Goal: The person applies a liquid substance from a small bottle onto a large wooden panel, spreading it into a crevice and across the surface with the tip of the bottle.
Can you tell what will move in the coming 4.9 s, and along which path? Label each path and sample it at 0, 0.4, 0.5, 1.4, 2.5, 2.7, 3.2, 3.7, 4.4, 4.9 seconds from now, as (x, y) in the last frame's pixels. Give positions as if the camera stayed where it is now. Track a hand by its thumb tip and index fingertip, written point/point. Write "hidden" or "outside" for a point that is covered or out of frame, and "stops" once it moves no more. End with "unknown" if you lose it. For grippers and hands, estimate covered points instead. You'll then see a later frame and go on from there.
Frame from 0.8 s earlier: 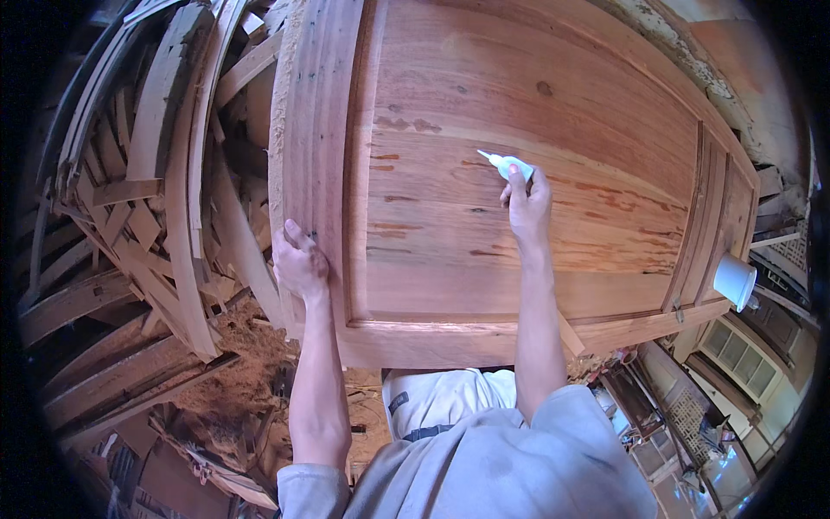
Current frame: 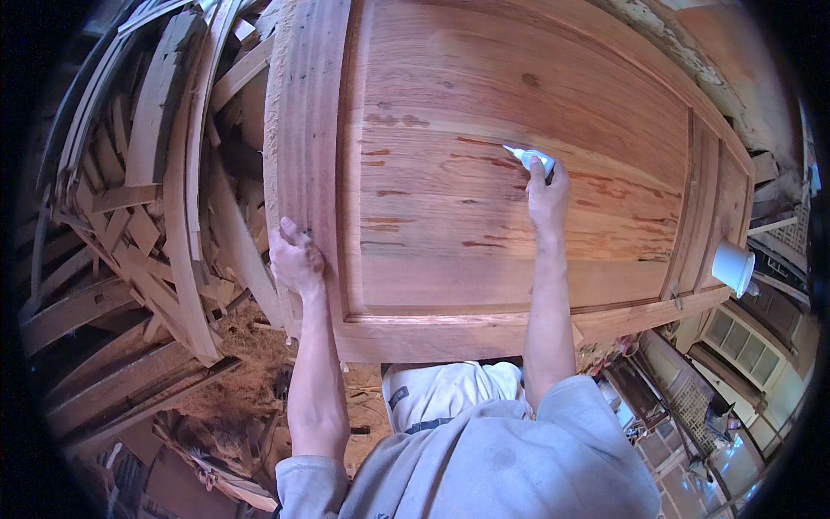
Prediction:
small white glue bottle: (534, 160) (565, 209) (570, 219) (536, 162) (502, 142) (501, 141) (509, 142) (516, 144) (521, 146) (525, 146)
right hand: (533, 158)/(533, 164) (574, 208)/(563, 203) (577, 218)/(567, 213) (535, 159)/(535, 165) (499, 137)/(504, 148) (498, 136)/(504, 145) (507, 138)/(512, 147) (513, 139)/(518, 150) (519, 142)/(523, 148) (523, 142)/(528, 153)

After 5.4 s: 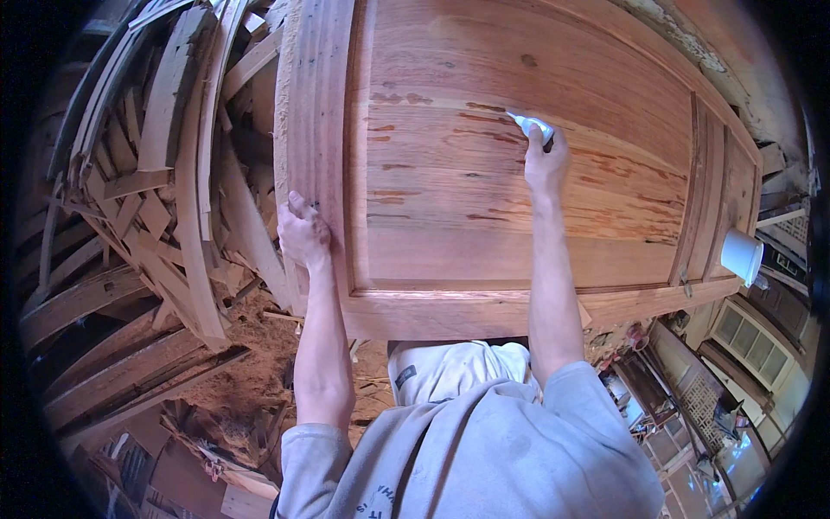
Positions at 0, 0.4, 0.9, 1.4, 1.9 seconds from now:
small white glue bottle: (534, 128) (542, 127) (569, 194) (570, 256) (613, 300)
left hand: (293, 194)/(289, 204) (294, 192)/(290, 204) (295, 193)/(294, 206) (294, 191)/(281, 195) (340, 295)/(323, 284)
right hand: (531, 124)/(536, 133) (541, 126)/(539, 129) (580, 199)/(571, 192) (582, 259)/(571, 258) (618, 305)/(608, 305)

